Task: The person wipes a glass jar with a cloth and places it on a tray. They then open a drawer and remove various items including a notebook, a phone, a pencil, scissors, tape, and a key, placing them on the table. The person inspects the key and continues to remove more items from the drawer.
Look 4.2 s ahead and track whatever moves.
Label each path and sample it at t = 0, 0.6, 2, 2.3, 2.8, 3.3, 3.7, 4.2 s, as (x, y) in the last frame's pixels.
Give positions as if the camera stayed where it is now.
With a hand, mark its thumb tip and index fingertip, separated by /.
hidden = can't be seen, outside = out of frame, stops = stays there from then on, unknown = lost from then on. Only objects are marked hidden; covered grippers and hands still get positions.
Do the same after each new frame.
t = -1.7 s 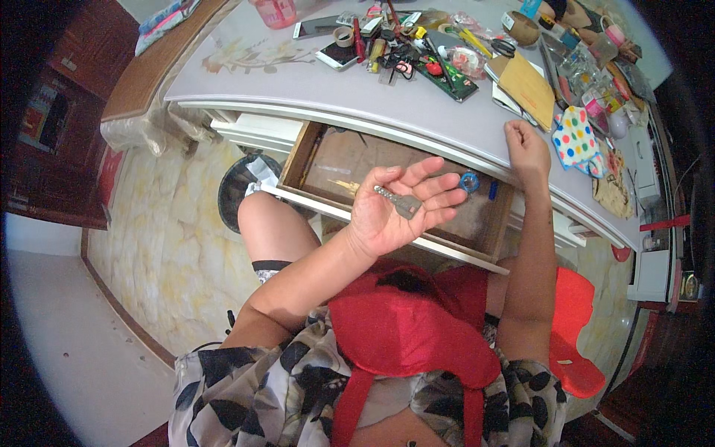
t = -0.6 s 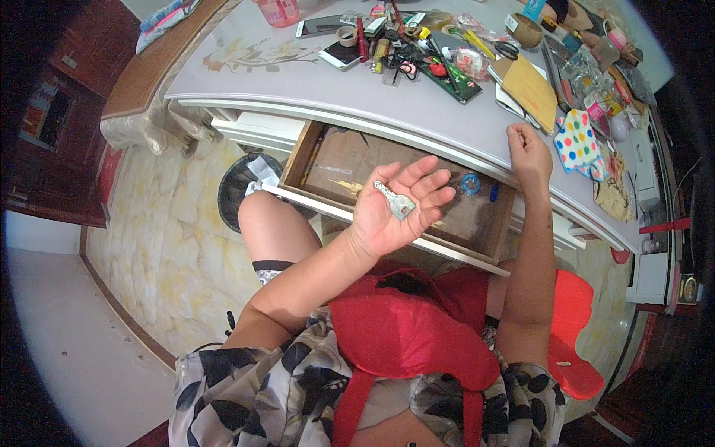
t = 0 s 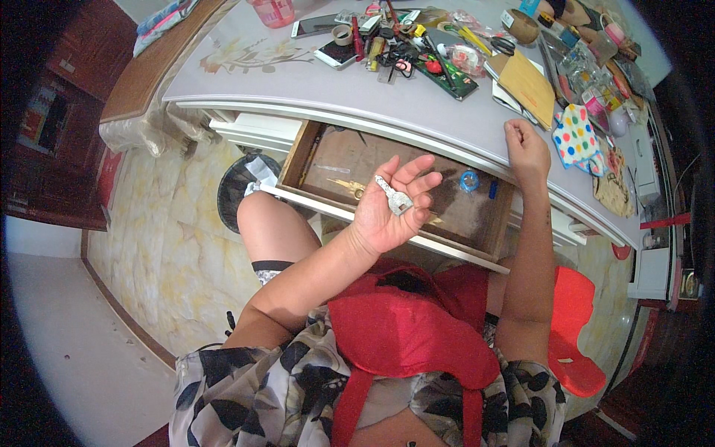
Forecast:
silver key: (394, 197) (360, 148) hidden hidden (310, 60) stops
blue binder clip: hidden (369, 197) (369, 197) (369, 197) (369, 197) (369, 197) (364, 200) (361, 185)
left hand: (392, 159)/(427, 155) (359, 144)/(363, 132) (290, 122)/(305, 129) (300, 81)/(298, 74) (312, 64)/(306, 64) (307, 64)/(302, 58) stops
right hand: (510, 126)/(512, 127) (508, 126)/(510, 125) (509, 127)/(512, 126) (508, 127)/(510, 125) (507, 134)/(508, 129) (379, 201)/(363, 194) (373, 203)/(361, 190) (374, 188)/(375, 182)

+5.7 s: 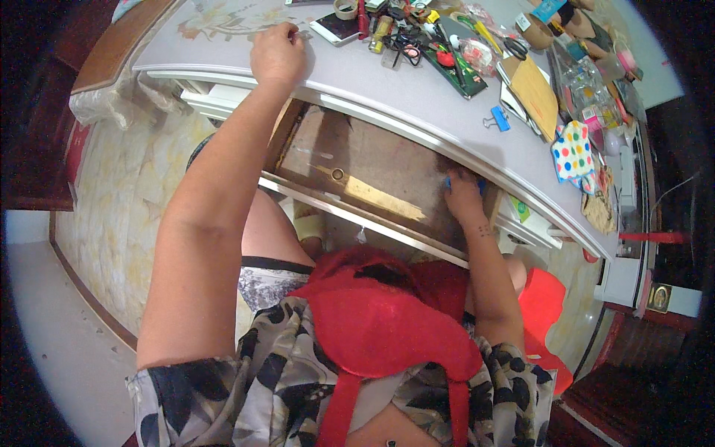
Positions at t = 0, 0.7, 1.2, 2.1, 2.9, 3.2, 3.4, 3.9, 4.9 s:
round blue plastic container: (450, 183) (513, 87) (494, 87) stops
red pen: hidden hidden hidden hidden hidden hidden (377, 129) (382, 151) (472, 31)
right hand: (449, 191)/(449, 170) (503, 91)/(523, 64) (368, 181)/(361, 153) (323, 118)/(329, 99) (360, 108)/(368, 92) (375, 120)/(382, 104) (384, 134)/(390, 118) (394, 158)/(391, 144) (464, 51)/(470, 31)

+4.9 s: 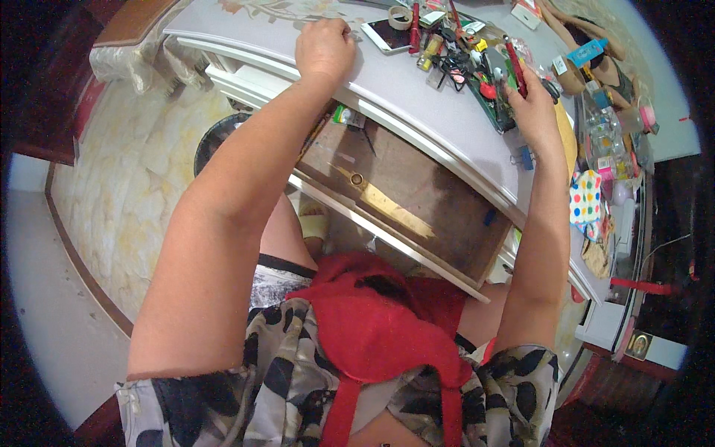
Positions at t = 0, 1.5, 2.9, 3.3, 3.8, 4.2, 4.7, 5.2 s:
red pen: (516, 67) (494, 77) stops
small green and white packet: (349, 116) (338, 142) (468, 57) stops
yellow pencil: (314, 135) (314, 135) (314, 135) (314, 135) (314, 135) (314, 135) (314, 135) (336, 153)
right hand: (506, 86)/(514, 67) (350, 139)/(354, 132) (374, 169)/(362, 160) (376, 175)/(384, 163) (364, 154)/(364, 151) (351, 120)/(349, 105) (347, 134)/(334, 123) (370, 163)/(367, 159)

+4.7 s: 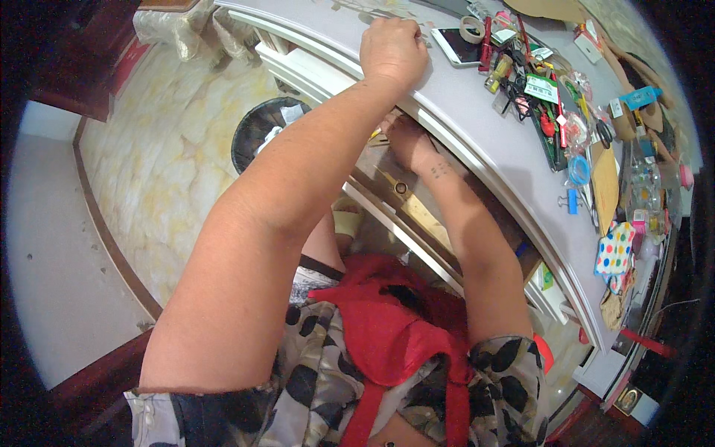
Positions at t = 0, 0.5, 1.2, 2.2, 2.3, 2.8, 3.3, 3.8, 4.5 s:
yellow pencil: (378, 143) (387, 157) (568, 68) (529, 55) stops
small metal ring: (400, 188) (400, 188) (400, 188) (398, 187) (399, 188) (579, 115) hidden hidden hidden
right hand: (398, 138)/(386, 124) (416, 171)/(412, 167) (558, 111)/(563, 109) (401, 188)/(404, 180) (400, 192)/(402, 183) (566, 104)/(568, 100) (466, 215)/(466, 199) (497, 204)/(512, 193) (427, 178)/(435, 156)

